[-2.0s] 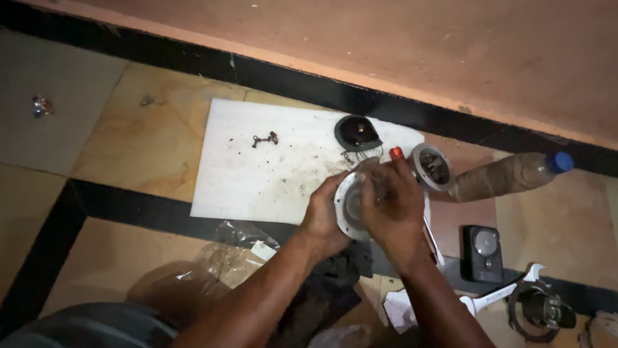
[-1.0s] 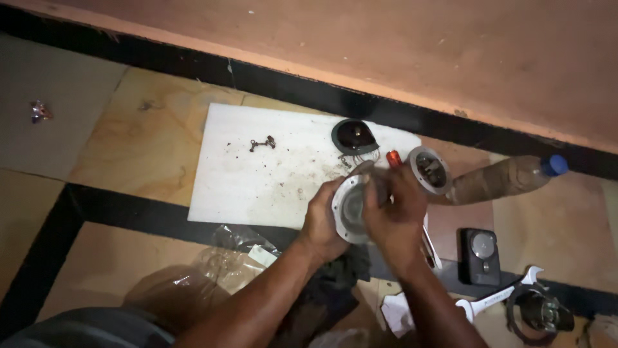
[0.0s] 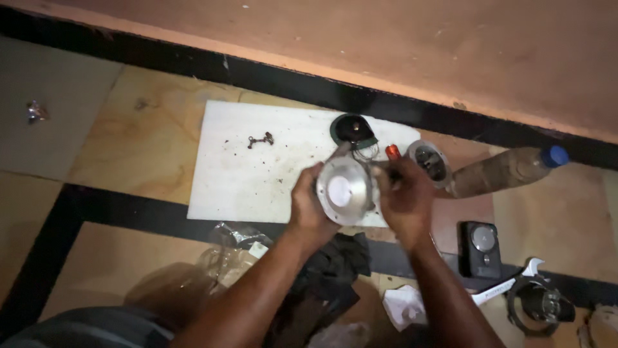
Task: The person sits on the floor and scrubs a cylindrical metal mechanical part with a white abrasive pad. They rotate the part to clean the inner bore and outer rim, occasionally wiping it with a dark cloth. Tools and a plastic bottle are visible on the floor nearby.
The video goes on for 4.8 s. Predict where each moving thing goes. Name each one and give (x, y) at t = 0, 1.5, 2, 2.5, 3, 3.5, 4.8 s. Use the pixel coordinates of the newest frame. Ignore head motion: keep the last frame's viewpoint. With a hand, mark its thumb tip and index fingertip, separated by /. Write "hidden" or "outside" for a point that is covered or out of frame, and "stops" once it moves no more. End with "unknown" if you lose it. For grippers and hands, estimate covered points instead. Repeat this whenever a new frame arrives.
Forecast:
round flanged metal housing: (344, 190) (347, 164) (348, 180) (346, 184) (352, 174) (342, 162) (281, 120)
dark cloth: (326, 276) (340, 216) (356, 187) (358, 189) (355, 191) (342, 231) (345, 254)
folded abrasive strip: (388, 175) hidden hidden hidden hidden hidden (381, 191)
left hand: (316, 165)/(349, 146) (323, 143)/(329, 135) (319, 168)/(346, 154) (323, 170)/(357, 165) (321, 148)/(364, 154) (309, 149)/(353, 147) (224, 110)/(284, 89)
right hand: (366, 175)/(367, 167) (359, 182)/(367, 168) (346, 185)/(349, 166) (353, 188)/(355, 167) (352, 198)/(354, 173) (371, 191)/(351, 173) (350, 243)/(334, 220)

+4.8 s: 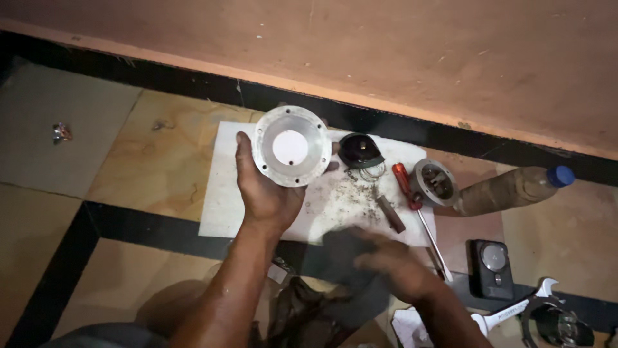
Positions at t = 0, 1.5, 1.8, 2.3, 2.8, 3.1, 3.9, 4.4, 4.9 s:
round flanged metal housing: (292, 146) (325, 182) (324, 178) (321, 178) stops
dark cloth: (353, 276) (315, 293) stops
folded abrasive strip: (389, 213) (342, 238) hidden hidden hidden (350, 230) hidden hidden hidden
left hand: (239, 137)/(295, 117) (288, 159)/(330, 140) (285, 159)/(327, 139) (281, 162)/(318, 138) (281, 161)/(317, 135) (279, 164)/(316, 139) (276, 162)/(315, 138) (273, 161)/(310, 137) (278, 160)/(316, 136)
right hand: (359, 264)/(344, 241) (336, 230)/(332, 210) (339, 223)/(337, 216) (351, 217)/(349, 198) (349, 220)/(344, 200) (340, 218)/(333, 199) (351, 214)/(345, 196) (346, 218)/(341, 202) (344, 216)/(340, 203)

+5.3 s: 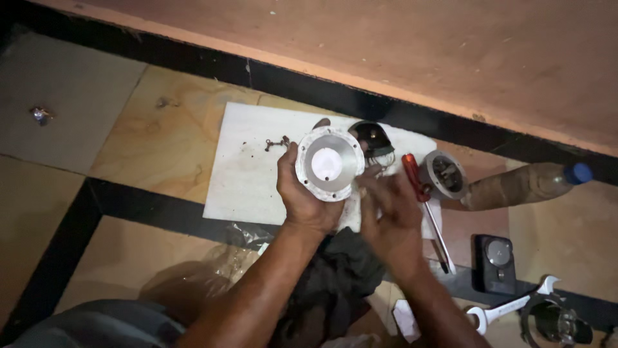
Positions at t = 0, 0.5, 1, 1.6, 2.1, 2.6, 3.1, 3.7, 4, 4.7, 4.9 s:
round flanged metal housing: (329, 163) (326, 166) (327, 166) (331, 166) (343, 157) (330, 161) (321, 158) (345, 171) (341, 171) (342, 168) (341, 166)
folded abrasive strip: hidden hidden hidden hidden (353, 207) (370, 209) (354, 217) (362, 212) (350, 222) (364, 205) (369, 201)
left hand: (290, 141)/(327, 118) (286, 145)/(324, 122) (289, 145)/(327, 123) (298, 142)/(339, 129) (340, 160)/(331, 118) (291, 146)/(331, 115) (281, 145)/(317, 116) (315, 161)/(352, 125) stops
right hand: (361, 195)/(358, 182) (358, 204)/(352, 188) (353, 200)/(347, 183) (360, 194)/(357, 186) (350, 195)/(341, 189) (358, 200)/(358, 185) (345, 206)/(341, 189) (347, 203)/(347, 192) (340, 204)/(337, 190) (350, 201)/(349, 190) (346, 201)/(343, 188)

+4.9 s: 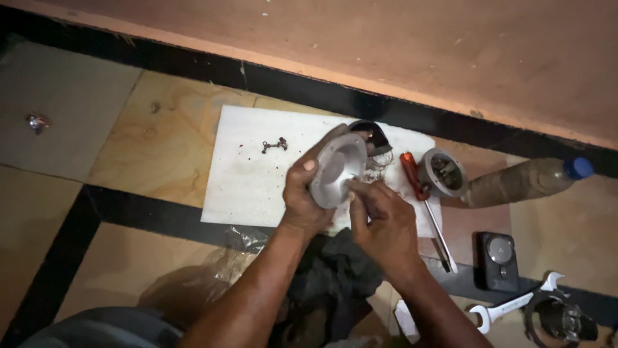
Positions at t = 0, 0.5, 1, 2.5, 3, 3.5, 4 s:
folded abrasive strip: (367, 204) (361, 207) (359, 227) (346, 220) (344, 219) (351, 212) hidden
left hand: (310, 163)/(347, 126) (309, 165)/(347, 129) (291, 153)/(331, 120) (306, 162)/(342, 131) (302, 161)/(340, 131) (307, 166)/(341, 131) (295, 153)/(337, 125)
right hand: (343, 205)/(341, 192) (348, 209)/(342, 194) (354, 225)/(347, 209) (342, 211)/(332, 190) (337, 213)/(331, 194) (344, 214)/(330, 198) (359, 193)/(355, 182)

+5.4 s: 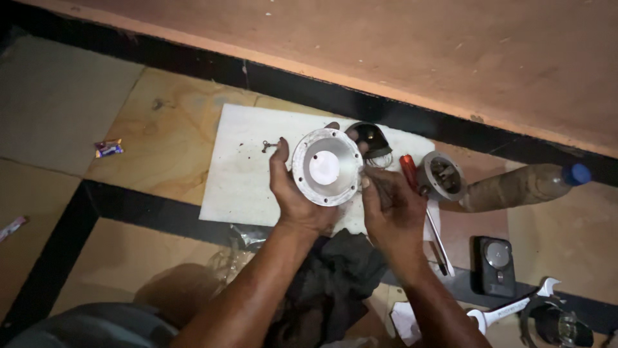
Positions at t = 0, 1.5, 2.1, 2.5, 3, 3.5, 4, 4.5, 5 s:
folded abrasive strip: (380, 191) (349, 221) (377, 196) (353, 217) (359, 208) (367, 200) (373, 197) (373, 206) (366, 215)
left hand: (279, 142)/(335, 125) (284, 150)/(326, 125) (286, 151)/(327, 126) (287, 153)/(331, 130) (285, 149)/(328, 125) (278, 148)/(322, 124) (281, 148)/(324, 124) stops
right hand: (359, 190)/(360, 180) (334, 199)/(338, 191) (352, 194)/(353, 189) (342, 205)/(345, 197) (345, 199)/(348, 195) (341, 197)/(346, 186) (346, 192)/(345, 182) (354, 197)/(352, 185) (348, 205)/(348, 191)

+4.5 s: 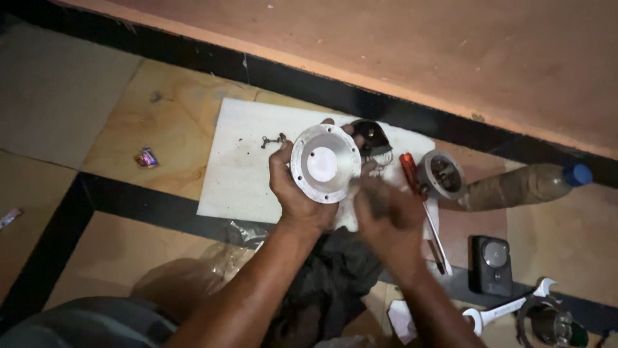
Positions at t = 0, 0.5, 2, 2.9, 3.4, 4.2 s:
round flanged metal housing: (325, 163) (327, 164) (325, 160) (319, 158) (316, 152) (333, 163)
folded abrasive strip: (376, 201) (368, 211) (354, 210) hidden hidden (356, 215)
left hand: (284, 142)/(328, 118) (286, 141)/(331, 117) (273, 137)/(318, 113) (263, 137)/(311, 111) (259, 132)/(309, 105) (273, 129)/(336, 115)
right hand: (357, 192)/(354, 180) (350, 200)/(350, 186) (343, 197)/(339, 178) (355, 199)/(348, 181) (351, 196)/(346, 178) (344, 200)/(340, 179)

